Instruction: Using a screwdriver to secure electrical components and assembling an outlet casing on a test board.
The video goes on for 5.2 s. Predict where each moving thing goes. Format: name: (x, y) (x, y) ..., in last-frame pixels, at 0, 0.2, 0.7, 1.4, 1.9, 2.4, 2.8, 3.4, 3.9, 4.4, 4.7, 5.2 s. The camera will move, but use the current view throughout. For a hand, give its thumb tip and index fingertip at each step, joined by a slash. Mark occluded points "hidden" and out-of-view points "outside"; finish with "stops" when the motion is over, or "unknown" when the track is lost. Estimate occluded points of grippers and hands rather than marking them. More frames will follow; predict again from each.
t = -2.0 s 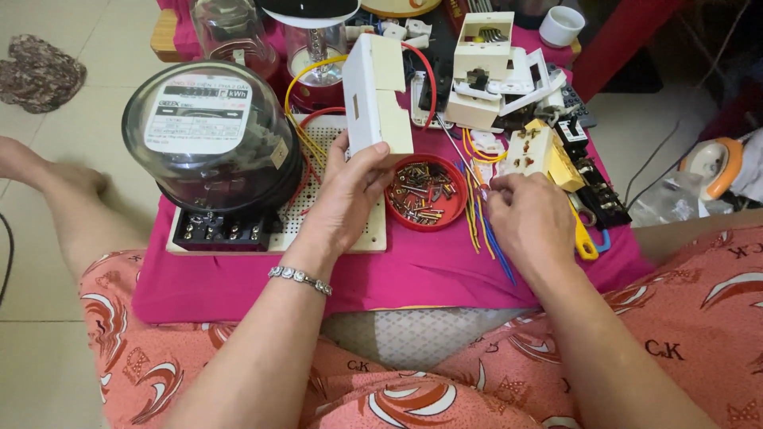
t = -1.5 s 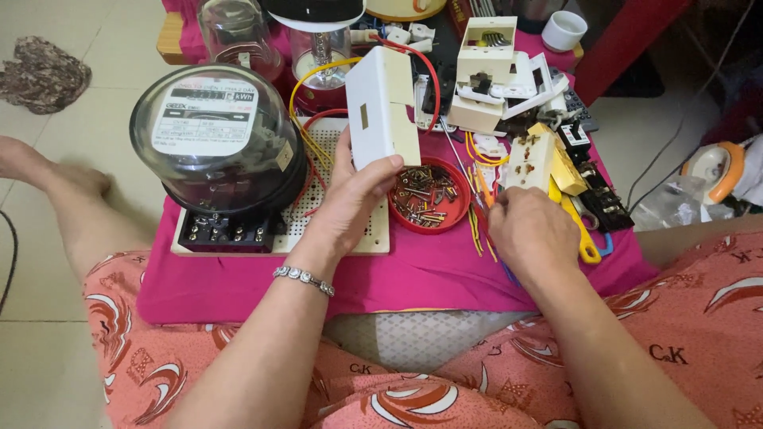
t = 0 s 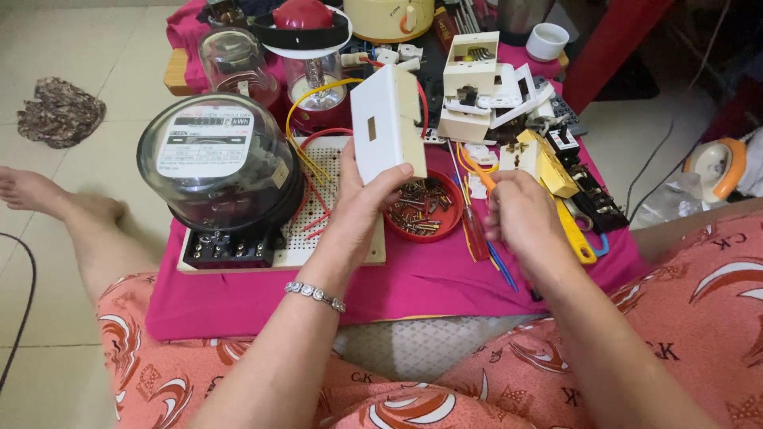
cream plastic outlet box: (393, 123) (414, 121) (442, 144) (435, 170) (423, 148) (401, 139) (343, 132) (352, 137) (380, 132) (390, 136) stops
white outlet cover plate: (376, 125) (395, 122) (426, 144) (433, 148) hidden hidden hidden hidden hidden hidden hidden hidden
small orange screwdriver: (491, 187) (492, 168) (479, 164) (505, 185) (482, 206) (472, 204) (442, 177) (429, 204) (444, 234) (444, 228) (447, 219) (447, 210)
left hand: (417, 164)/(357, 139) (433, 163)/(372, 133) (470, 186)/(411, 152) (388, 151)/(395, 143) (373, 126)/(363, 122) (441, 144)/(364, 131) (381, 134)/(319, 136) (388, 158)/(330, 128) (418, 172)/(351, 115) (424, 177)/(363, 122) (446, 178)/(356, 124) (437, 177)/(358, 129)
right hand: (496, 194)/(487, 183) (479, 173)/(471, 177) (479, 162)/(467, 178) (521, 139)/(497, 162) (463, 149)/(451, 168) (467, 152)/(448, 173) (444, 180)/(435, 155) (431, 206)/(419, 183) (433, 210)/(428, 180) (435, 211)/(433, 181) (443, 212)/(432, 184) (443, 208)/(433, 175)

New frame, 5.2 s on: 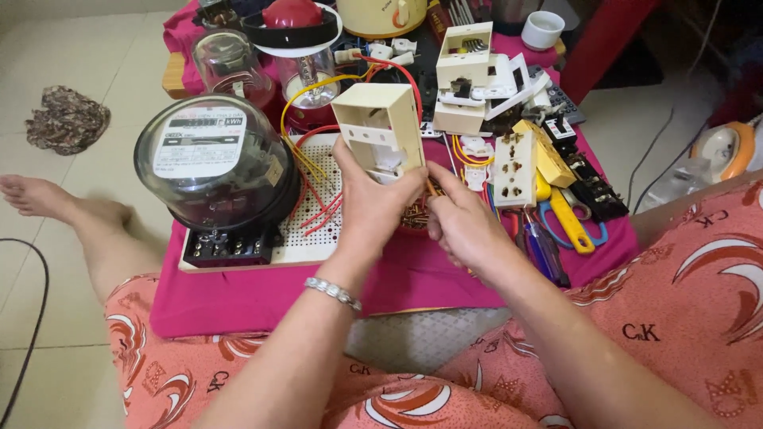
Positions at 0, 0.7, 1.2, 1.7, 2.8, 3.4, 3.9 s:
cream plastic outlet box: (380, 135) (376, 141) (401, 151) (418, 146) (420, 153) (377, 147) (366, 149)
white outlet cover plate: hidden hidden hidden hidden (458, 150) (400, 126) (479, 126)
small orange screwdriver: (441, 205) (447, 212) (455, 212) (468, 211) (476, 205) (466, 198) (500, 217)
left hand: (429, 172)/(350, 126) (404, 185)/(347, 125) (413, 199)/(372, 134) (421, 202)/(379, 127) (435, 206)/(391, 138) (408, 160)/(379, 148) (385, 160)/(373, 150)
right hand: (437, 203)/(427, 170) (434, 184)/(429, 150) (444, 177)/(442, 145) (457, 172)/(454, 143) (467, 161)/(459, 142) (429, 179)/(434, 169) (505, 152)/(494, 158)

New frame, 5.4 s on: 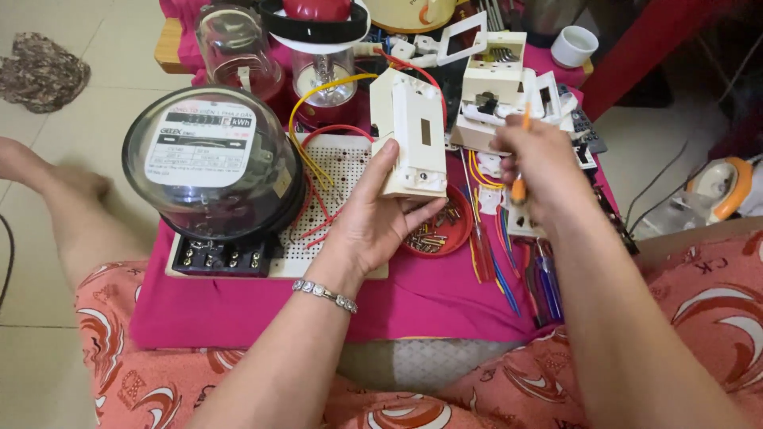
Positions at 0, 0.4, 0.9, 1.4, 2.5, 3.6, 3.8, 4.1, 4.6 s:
cream plastic outlet box: (409, 133) (394, 137) (388, 162) (376, 162) (383, 150) stops
small orange screwdriver: (522, 155) (520, 224) (509, 226) stops
long red-handled screwdriver: (475, 218) (475, 218) (475, 218) (494, 226) (484, 228) (489, 236) stops
left hand: (390, 139)/(414, 149) (394, 148)/(392, 144) (393, 183)/(352, 143) (400, 195)/(342, 133) (398, 174)/(363, 124) (397, 177)/(367, 128) stops
right hand: (497, 128)/(513, 123) (501, 211)/(506, 188) (497, 223)/(506, 209) (493, 245)/(499, 226) (509, 247)/(491, 227) (516, 245)/(492, 230) (517, 245)/(491, 231) stops

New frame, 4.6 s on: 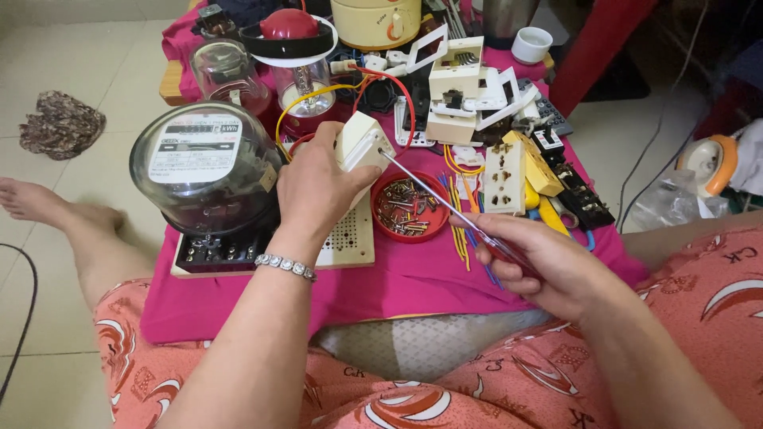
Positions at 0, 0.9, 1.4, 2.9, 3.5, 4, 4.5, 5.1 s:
cream plastic outlet box: (362, 149) (359, 158) (361, 157) (363, 160) stops
long red-handled screwdriver: (460, 217) (447, 230) (447, 219) (463, 233) (447, 230) (445, 228) (440, 228) (439, 224)
left hand: (374, 174)/(345, 133) (365, 185)/(342, 148) (364, 181)/(343, 146) (368, 188)/(347, 148) stops
right hand: (482, 217)/(460, 213) (457, 244)/(446, 225) (459, 240)/(442, 215) (465, 250)/(458, 247) (452, 235)/(445, 237) (435, 231)/(431, 227) (434, 223)/(427, 230) (433, 217)/(425, 214)

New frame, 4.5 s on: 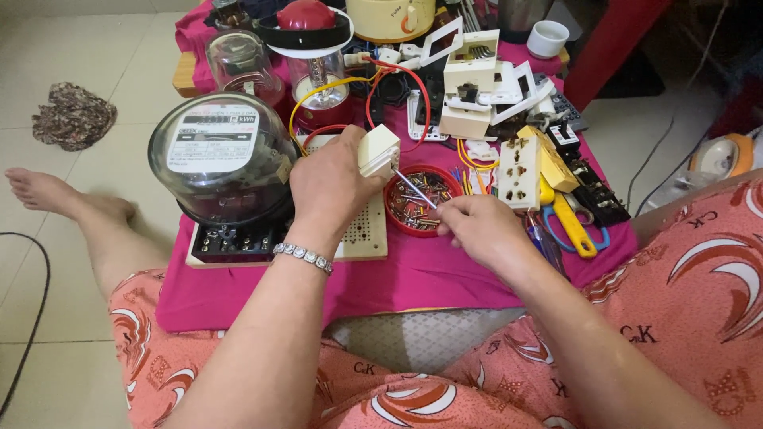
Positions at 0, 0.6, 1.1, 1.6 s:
right hand: (444, 214)/(437, 222) (443, 208)/(435, 206) stops

